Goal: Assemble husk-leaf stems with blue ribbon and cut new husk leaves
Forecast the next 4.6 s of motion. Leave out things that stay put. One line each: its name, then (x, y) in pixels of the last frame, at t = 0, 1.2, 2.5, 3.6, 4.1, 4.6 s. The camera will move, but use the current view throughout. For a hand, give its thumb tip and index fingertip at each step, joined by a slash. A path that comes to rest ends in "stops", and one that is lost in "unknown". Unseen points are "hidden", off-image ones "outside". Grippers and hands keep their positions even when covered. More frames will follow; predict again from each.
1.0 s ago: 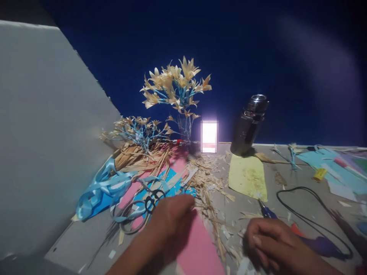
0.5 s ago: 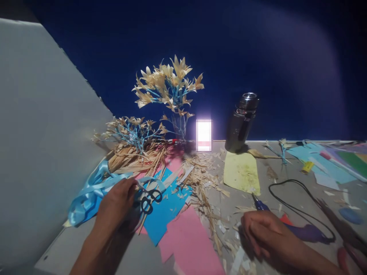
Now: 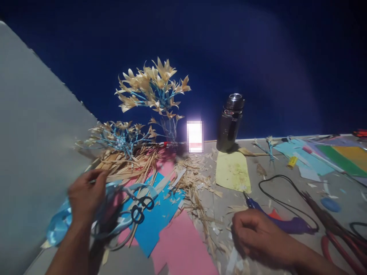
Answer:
long bundled blue ribbon: (72, 214) (84, 204) stops
left hand: (108, 173)/(110, 175) (190, 207)/(194, 216) (199, 212)/(197, 223) (149, 231)/(140, 249) (126, 229)/(121, 237) (141, 204)/(132, 218)
right hand: (233, 230)/(245, 245) (231, 216)/(230, 224) (231, 202)/(231, 204) (235, 267)/outside (236, 260)/(235, 261) (251, 264)/(247, 268)

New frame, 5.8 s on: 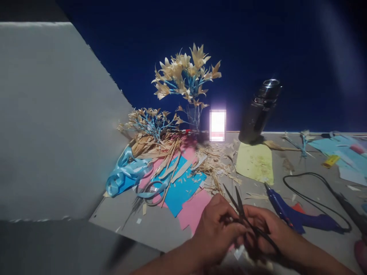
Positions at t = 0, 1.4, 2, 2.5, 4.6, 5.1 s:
small black scissors: (247, 222) (239, 217) (246, 211) (246, 208) (273, 185) (257, 192)
short blue ribbon piece: hidden hidden (229, 201) (227, 195) (222, 199) (161, 171)
right hand: (248, 248)/(245, 232) (234, 233)/(243, 229) (253, 228)/(245, 232) (262, 223)/(243, 230) (298, 193)/(268, 200) (253, 202)/(248, 203)

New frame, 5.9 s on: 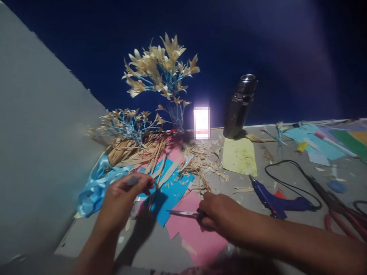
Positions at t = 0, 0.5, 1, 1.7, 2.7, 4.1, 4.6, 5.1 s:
small black scissors: (196, 215) (201, 219) (208, 224) stops
short blue ribbon piece: (134, 181) (205, 167) (218, 183) (208, 182) (198, 187) (205, 193) (204, 199) (207, 213)
left hand: (150, 177)/(150, 179) (217, 201)/(225, 175) (218, 186)/(212, 169) (199, 171)/(199, 172) (200, 173)/(197, 173) (209, 179)/(206, 181) (210, 179)/(203, 187) (220, 189)/(214, 188)
right hand: (206, 225)/(206, 226) (225, 182)/(220, 187) (218, 192)/(223, 192) (222, 194)/(223, 199) (226, 180)/(232, 184) (231, 179)/(227, 175) (221, 185)/(221, 185) (215, 196)/(217, 198)

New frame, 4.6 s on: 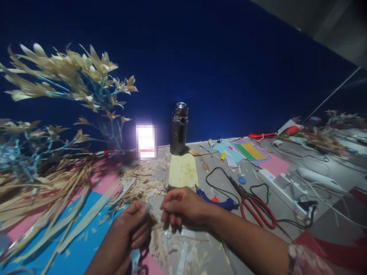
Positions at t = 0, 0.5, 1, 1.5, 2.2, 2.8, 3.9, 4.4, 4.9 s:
short blue ribbon piece: (140, 237) (143, 256) (139, 258) hidden hidden (142, 269) (146, 265) (148, 260) (164, 221)
thin wire stem: hidden (158, 203) (151, 206) (156, 208) (163, 214) (162, 205) (163, 215) (163, 212) (166, 211)
left hand: (149, 205)/(142, 219) (161, 213)/(156, 216) (155, 213)/(151, 220) (160, 219)/(154, 228) (164, 220)/(158, 228) (161, 217)/(156, 222) (160, 213)/(160, 214) (164, 216)/(159, 220) (155, 210)/(148, 215)
right hand: (161, 208)/(164, 209) (154, 225)/(160, 228) (158, 238)/(158, 239) (161, 222)/(159, 217) (162, 215)/(163, 212) (167, 196)/(168, 198) (157, 226)/(164, 228) (159, 225)/(164, 229) (173, 217)/(174, 218)

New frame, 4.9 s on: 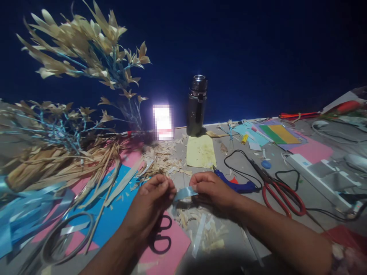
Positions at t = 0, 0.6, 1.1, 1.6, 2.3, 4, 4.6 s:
short blue ribbon piece: (183, 194) (190, 199) (186, 193) (178, 180) (185, 174) (189, 150) (190, 150)
blue hot glue gun: (234, 186) (234, 186) (234, 186) (227, 186) (227, 160) (204, 138) (203, 137)
left hand: (175, 184)/(169, 188) (192, 200)/(185, 206) (188, 195)/(182, 202) (181, 180)/(175, 184) (188, 177)/(183, 176) (190, 149)/(188, 146) (190, 149)/(188, 145)
right hand: (192, 192)/(193, 193) (193, 194)/(195, 198) (188, 187)/(190, 193) (244, 191)/(230, 183) (225, 170)/(222, 169) (200, 143)/(213, 153) (199, 142)/(211, 152)

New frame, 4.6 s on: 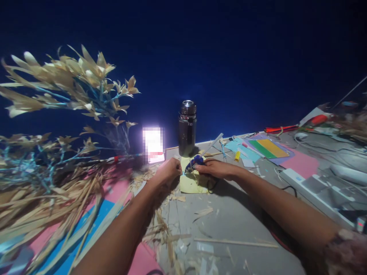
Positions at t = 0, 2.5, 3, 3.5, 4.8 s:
short blue ribbon piece: (184, 173) hidden (184, 170) (189, 154) (155, 183)
blue hot glue gun: (197, 162) (199, 163) (236, 153) (229, 197) (239, 219)
right hand: (193, 167)/(207, 176) (193, 167)/(209, 178) (228, 160)/(236, 165) (242, 203)/(235, 197) (183, 182)/(186, 185)

